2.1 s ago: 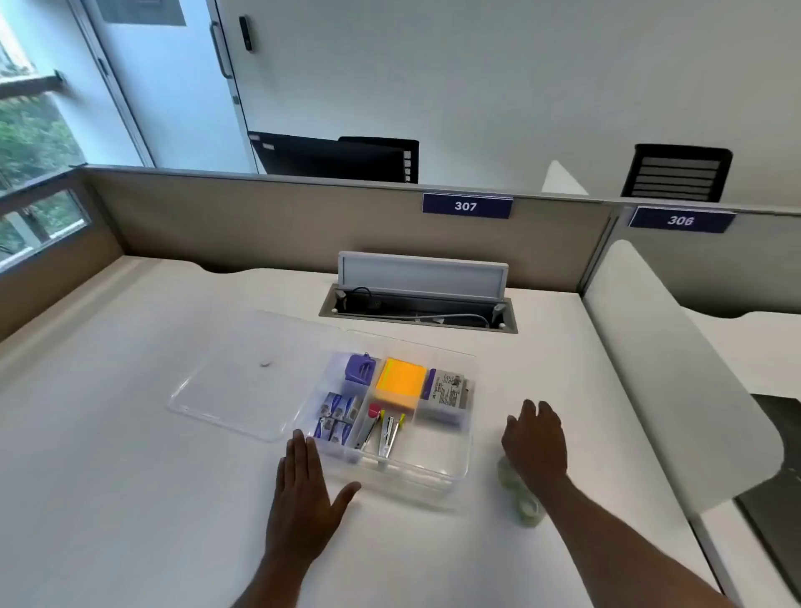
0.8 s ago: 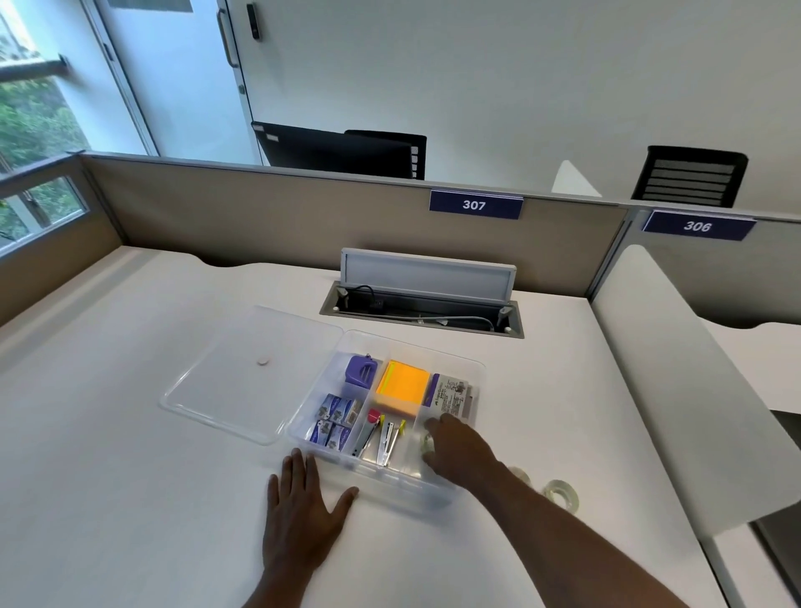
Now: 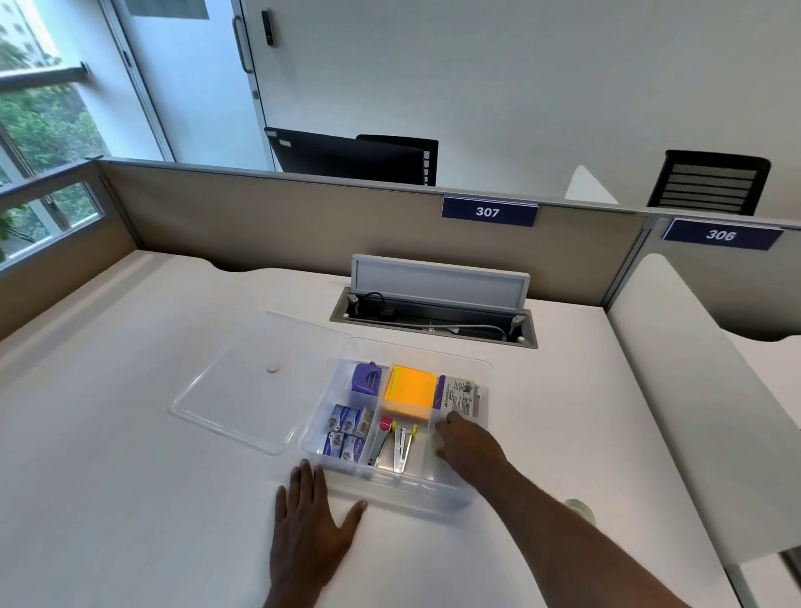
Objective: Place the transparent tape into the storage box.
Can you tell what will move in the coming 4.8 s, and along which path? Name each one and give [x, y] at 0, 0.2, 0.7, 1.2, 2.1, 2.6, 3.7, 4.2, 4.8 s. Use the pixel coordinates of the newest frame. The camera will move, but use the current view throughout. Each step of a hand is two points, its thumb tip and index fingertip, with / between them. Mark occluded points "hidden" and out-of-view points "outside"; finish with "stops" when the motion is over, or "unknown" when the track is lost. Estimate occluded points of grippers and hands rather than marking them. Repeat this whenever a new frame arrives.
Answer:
transparent tape roll: [526, 492] [526, 490] [524, 485] [510, 428] [444, 465] stops
transparent tape roll: [545, 545] [545, 545] [545, 545] [545, 545] [545, 545] [545, 545] [545, 545] [545, 545] [534, 502]
right hand: [439, 446]/[441, 427] [450, 426]/[452, 421] [505, 511]/[515, 473] [506, 439]/[502, 422] [488, 418]/[486, 406] [565, 498]/[564, 498] [458, 444]/[450, 425] [532, 450]/[531, 453] [537, 511]/[533, 498]

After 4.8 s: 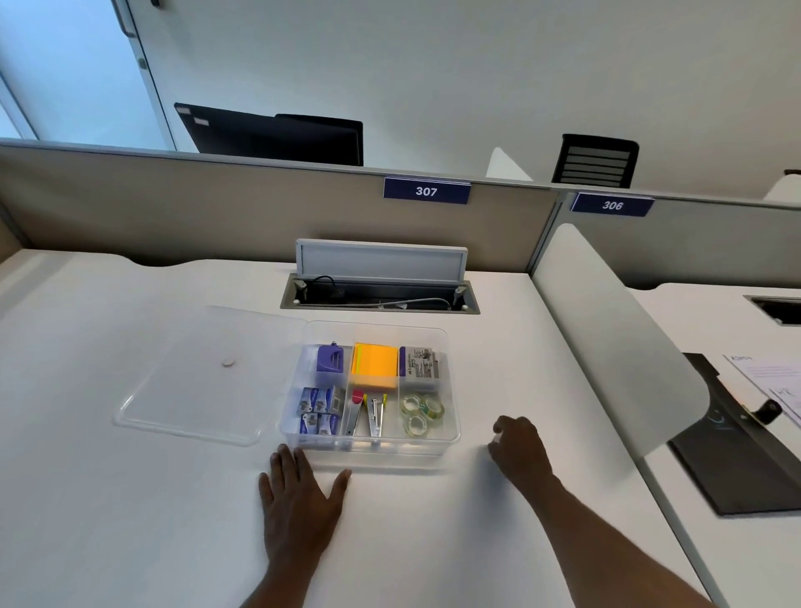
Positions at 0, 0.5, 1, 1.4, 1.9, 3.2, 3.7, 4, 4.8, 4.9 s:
transparent tape roll: [497, 440] [430, 408] [423, 402] [424, 389] hidden hidden hidden hidden hidden hidden
right hand: [500, 447]/[496, 437] [430, 419]/[425, 396] [423, 405]/[424, 394] [429, 391]/[428, 387] [420, 405]/[416, 401] [422, 407]/[424, 404] [413, 406]/[414, 401] [405, 401]/[413, 389] [413, 421]/[424, 406] [412, 421]/[424, 404]

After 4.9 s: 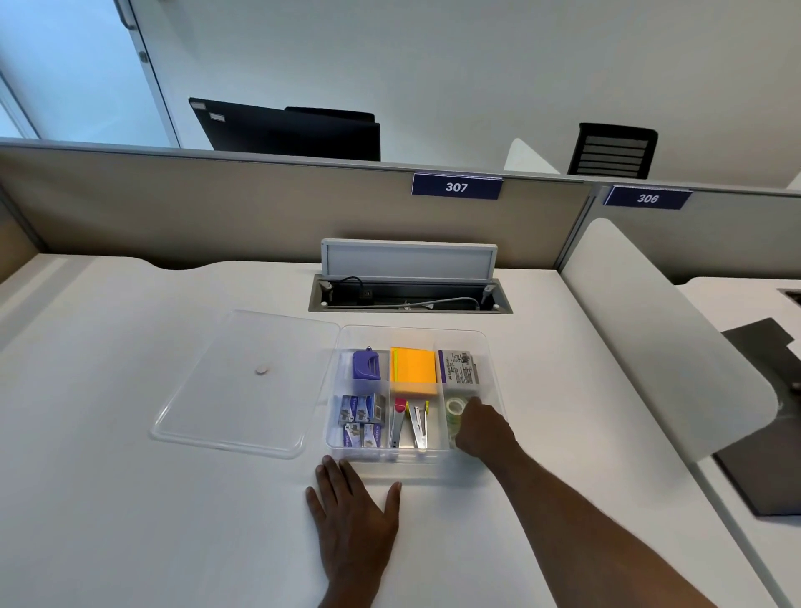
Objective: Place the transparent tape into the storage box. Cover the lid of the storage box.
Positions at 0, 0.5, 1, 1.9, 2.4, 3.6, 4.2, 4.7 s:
clear plastic lid: [252, 381] [252, 381] [252, 381] [252, 381] [252, 381] [238, 383] [249, 335] [367, 232]
left hand: [396, 485]/[344, 472] [395, 481]/[343, 470] [397, 490]/[344, 473] [395, 484]/[343, 472] [307, 441]/[272, 433] [161, 409]/[153, 420] [184, 381]/[193, 388] [297, 283]/[294, 280]
right hand: [461, 431]/[471, 412] [464, 424]/[469, 411] [471, 427]/[478, 420] [470, 397]/[472, 399] [379, 359]/[386, 367] [292, 388]/[301, 390] [318, 333]/[313, 321] [430, 298]/[426, 306]

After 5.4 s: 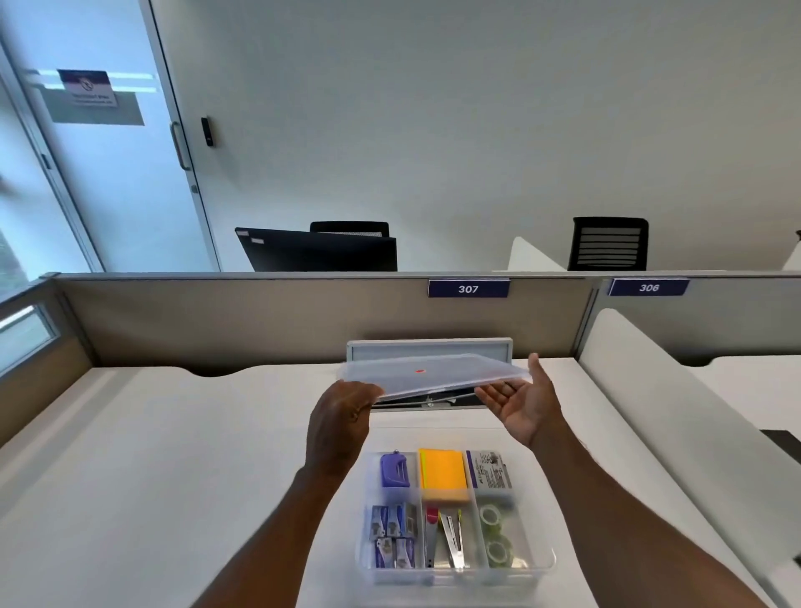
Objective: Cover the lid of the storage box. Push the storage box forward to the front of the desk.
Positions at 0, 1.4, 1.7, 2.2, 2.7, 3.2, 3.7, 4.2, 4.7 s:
clear plastic lid: [432, 375] [447, 481] [448, 486] [449, 494] stops
left hand: [369, 399]/[381, 393] [368, 489]/[366, 492] [362, 501]/[365, 501] [391, 512]/[361, 513] [375, 536]/[362, 532] [376, 544]/[372, 555] [367, 539]/[355, 516] [368, 498]/[368, 516] [371, 480]/[363, 459]
right hand: [527, 354]/[490, 372] [545, 484]/[541, 509] [539, 500]/[543, 510] [545, 520]/[540, 521] [543, 526]/[544, 531] [531, 525]/[531, 522] [543, 528]/[546, 499] [539, 502]/[545, 523] [527, 481]/[521, 457]

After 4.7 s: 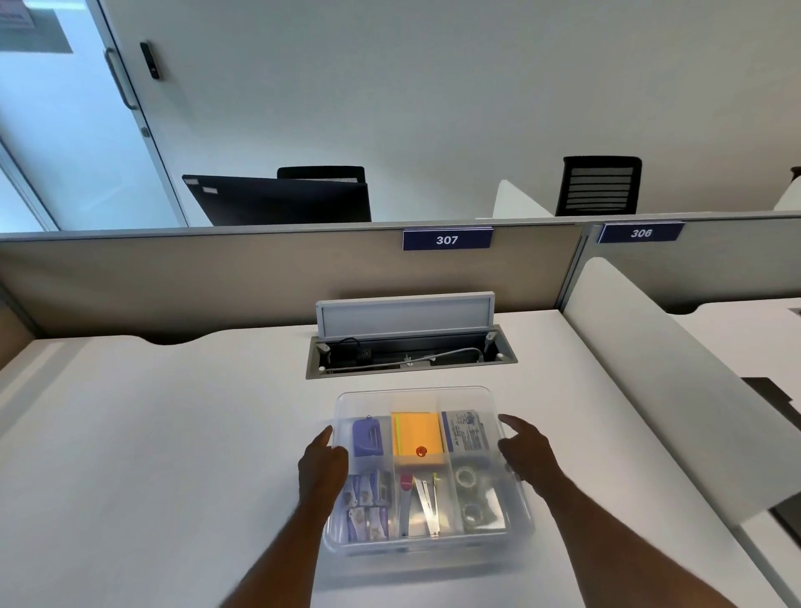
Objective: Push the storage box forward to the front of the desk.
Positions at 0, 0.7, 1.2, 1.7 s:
left hand: [340, 454]/[331, 430] [338, 410]/[329, 403] stops
right hand: [506, 445]/[500, 419] [487, 403]/[486, 385] [487, 399]/[481, 388] [480, 397]/[486, 383]

